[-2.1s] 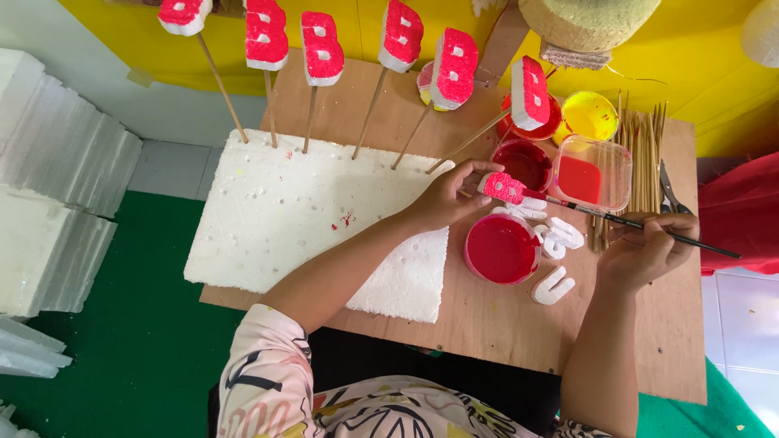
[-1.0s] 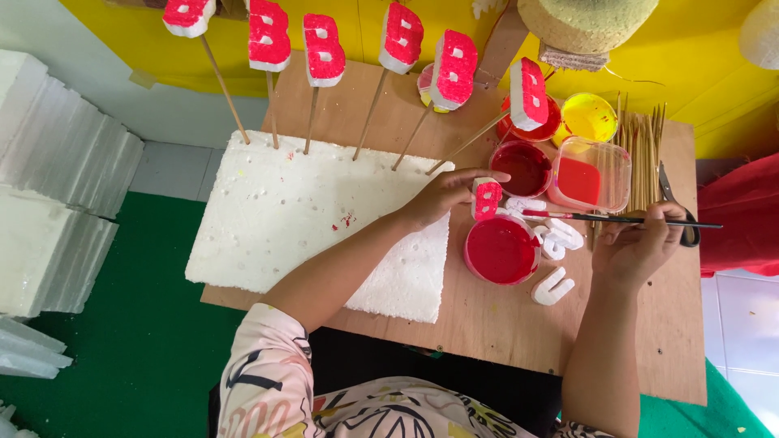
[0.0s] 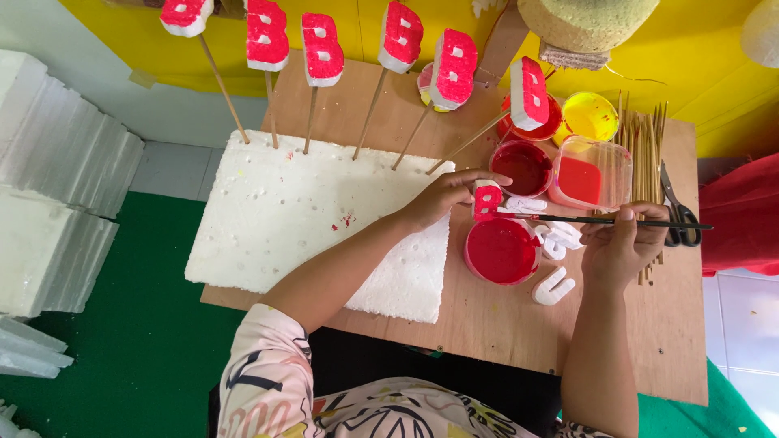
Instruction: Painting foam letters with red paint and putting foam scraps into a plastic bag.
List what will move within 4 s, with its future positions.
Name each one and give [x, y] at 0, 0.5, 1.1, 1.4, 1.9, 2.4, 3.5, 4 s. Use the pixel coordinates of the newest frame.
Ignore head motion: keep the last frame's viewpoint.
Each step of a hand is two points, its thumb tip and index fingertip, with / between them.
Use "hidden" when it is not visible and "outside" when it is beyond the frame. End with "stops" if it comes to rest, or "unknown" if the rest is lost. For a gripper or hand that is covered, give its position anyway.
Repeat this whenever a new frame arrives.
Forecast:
right hand: [628, 208]/[630, 214] [635, 211]/[639, 217] [629, 207]/[632, 215] [630, 206]/[634, 215] [635, 206]/[640, 215] [630, 208]/[634, 212] [633, 206]/[636, 211] [608, 203]/[609, 203]

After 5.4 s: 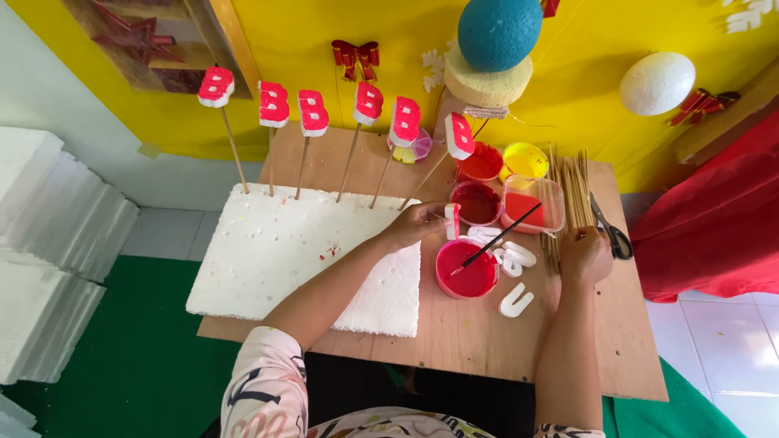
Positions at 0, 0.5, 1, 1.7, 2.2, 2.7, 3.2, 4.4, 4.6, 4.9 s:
red painted foam letter B: [452, 220] [449, 215] [453, 211] [349, 212] [327, 215] stops
wooden skewer: hidden hidden [607, 196] [418, 243] [386, 256] stops
left hand: [452, 221]/[457, 207] [449, 226]/[450, 199] [452, 222]/[452, 194] [340, 220]/[351, 213] [321, 223]/[332, 219] stops
right hand: [575, 234]/[577, 236] [581, 235]/[581, 241] [605, 231]/[612, 232] [454, 277]/[454, 275] [428, 283]/[421, 275] [424, 281]/[417, 273] stops

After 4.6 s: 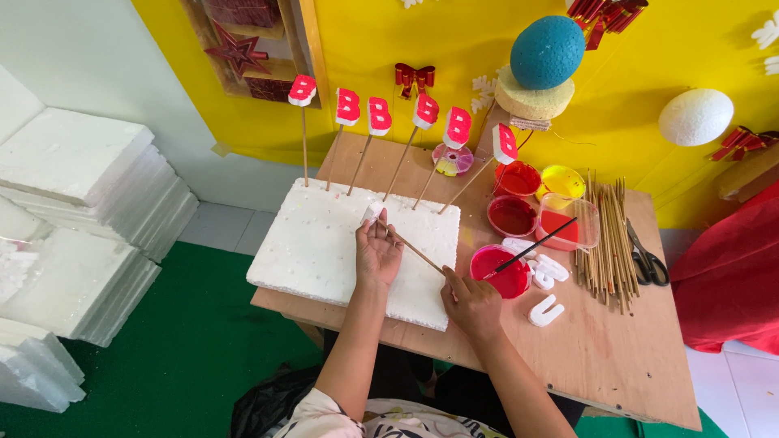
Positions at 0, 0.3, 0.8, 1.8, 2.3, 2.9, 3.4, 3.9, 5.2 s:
red painted foam letter B: [374, 212] [376, 213] [375, 213] [377, 214] [407, 228] [441, 269] [388, 190] [305, 145] [273, 135]
wooden skewer: [419, 253] [420, 253] [418, 251] [419, 252] [446, 260] [400, 233] [360, 210] [300, 180] [287, 182]
left hand: [368, 220]/[375, 218] [370, 219]/[377, 217] [371, 220]/[377, 215] [370, 221]/[378, 215] [395, 233]/[400, 198] [361, 263]/[359, 229] [275, 270]/[258, 251] [277, 270]/[254, 248] [305, 379]/[293, 370]
right hand: [452, 282]/[445, 273] [453, 281]/[447, 273] [450, 281]/[445, 273] [449, 276]/[445, 270] [466, 278]/[465, 270] [449, 270]/[455, 269] [345, 220]/[347, 217] [288, 197]/[292, 192] [298, 204]/[296, 188]

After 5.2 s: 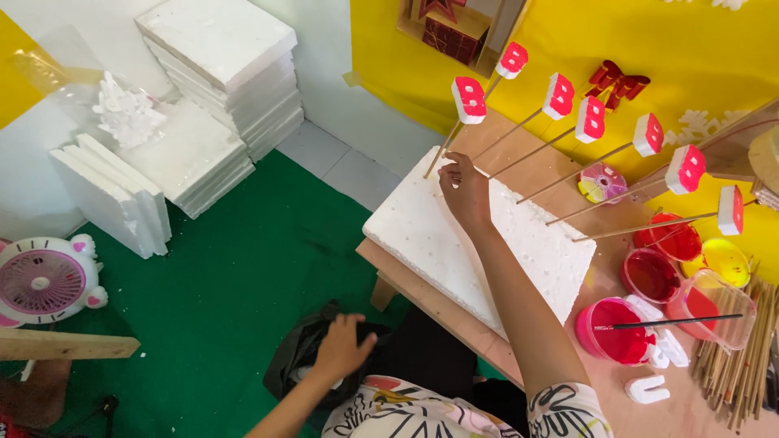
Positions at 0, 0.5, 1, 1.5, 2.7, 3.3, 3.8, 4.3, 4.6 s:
black plastic bag: [310, 353] [306, 358] [284, 346] [318, 357] [395, 367] [387, 362] [394, 363] [398, 362] [402, 355]
left hand: [374, 335]/[363, 320] [368, 370]/[353, 323] [289, 325]/[274, 312] [362, 359]/[360, 313] [366, 335]/[382, 298] [372, 342]/[399, 314] [369, 334]/[389, 305] [365, 337]/[374, 302] [374, 319]/[381, 285]
right hand: [443, 174]/[447, 156] [453, 194]/[453, 180] [411, 284]/[398, 269] [367, 337]/[368, 282] [465, 401]/[452, 388] [419, 358]/[421, 350] [429, 346]/[434, 321] [430, 340]/[443, 309] [387, 334]/[390, 318]

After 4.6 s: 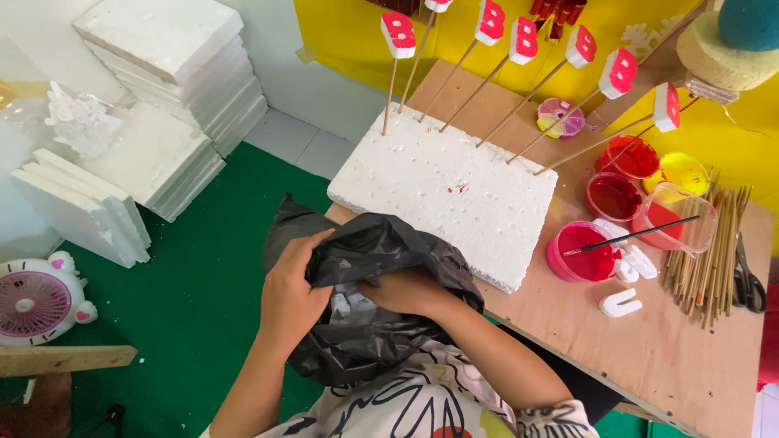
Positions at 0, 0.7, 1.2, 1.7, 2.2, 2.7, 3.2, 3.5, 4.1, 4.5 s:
black plastic bag: [368, 294] [357, 301] [367, 300] [377, 304] [377, 308] [370, 301] [361, 304] [369, 308] [373, 310] [369, 301]
white foam letter B: hidden hidden [423, 323] [490, 204] stops
white foam letter B: hidden hidden [453, 311] [477, 274] [497, 243] [513, 217] stops
white foam letter B: hidden hidden hidden hidden hidden hidden hidden [462, 330] [473, 225] [470, 226]
left hand: [331, 260]/[332, 227] [322, 273]/[330, 249] [316, 266]/[329, 240] [321, 282]/[344, 251] [333, 296]/[347, 258] [349, 298]/[361, 254] [344, 288]/[360, 264] [351, 288]/[359, 268] [344, 294]/[350, 265] [331, 288]/[335, 249]
right hand: [355, 282]/[359, 270] [347, 272]/[367, 261] [428, 324]/[406, 298] [492, 204]/[501, 187] [502, 233]/[501, 213] [389, 353]/[362, 332] [390, 333]/[383, 311] [474, 340]/[440, 303] [473, 238]/[488, 209] [397, 354]/[372, 353]

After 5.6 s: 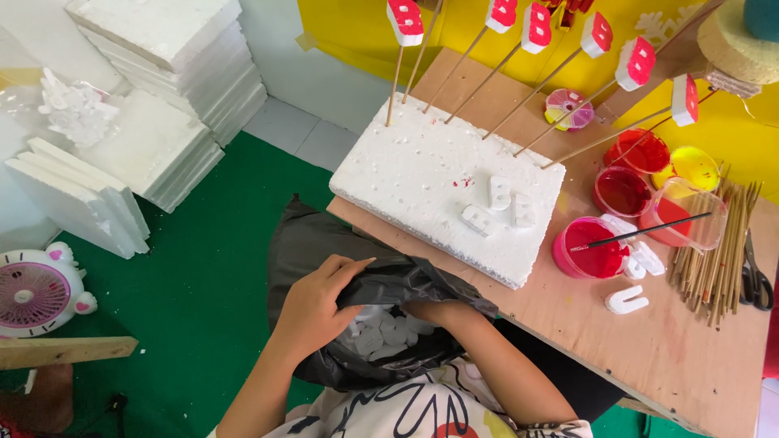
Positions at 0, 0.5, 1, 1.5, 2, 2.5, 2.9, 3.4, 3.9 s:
white foam letter B: hidden hidden hidden hidden [516, 252] [511, 237] stops
left hand: [358, 299]/[371, 265] [362, 295]/[369, 266] [368, 292]/[373, 265] [369, 289]/[372, 260] [363, 281]/[367, 257] [363, 279]/[368, 257] [369, 288]/[373, 256] [373, 279]/[377, 260] [368, 276]/[372, 260]
right hand: [409, 311]/[406, 313] [414, 281]/[415, 277] [390, 297]/[391, 305] [380, 311]/[392, 308] [511, 274]/[520, 243] [511, 259]/[532, 233] [435, 330]/[429, 332] [389, 288]/[406, 302] [405, 306]/[416, 305]

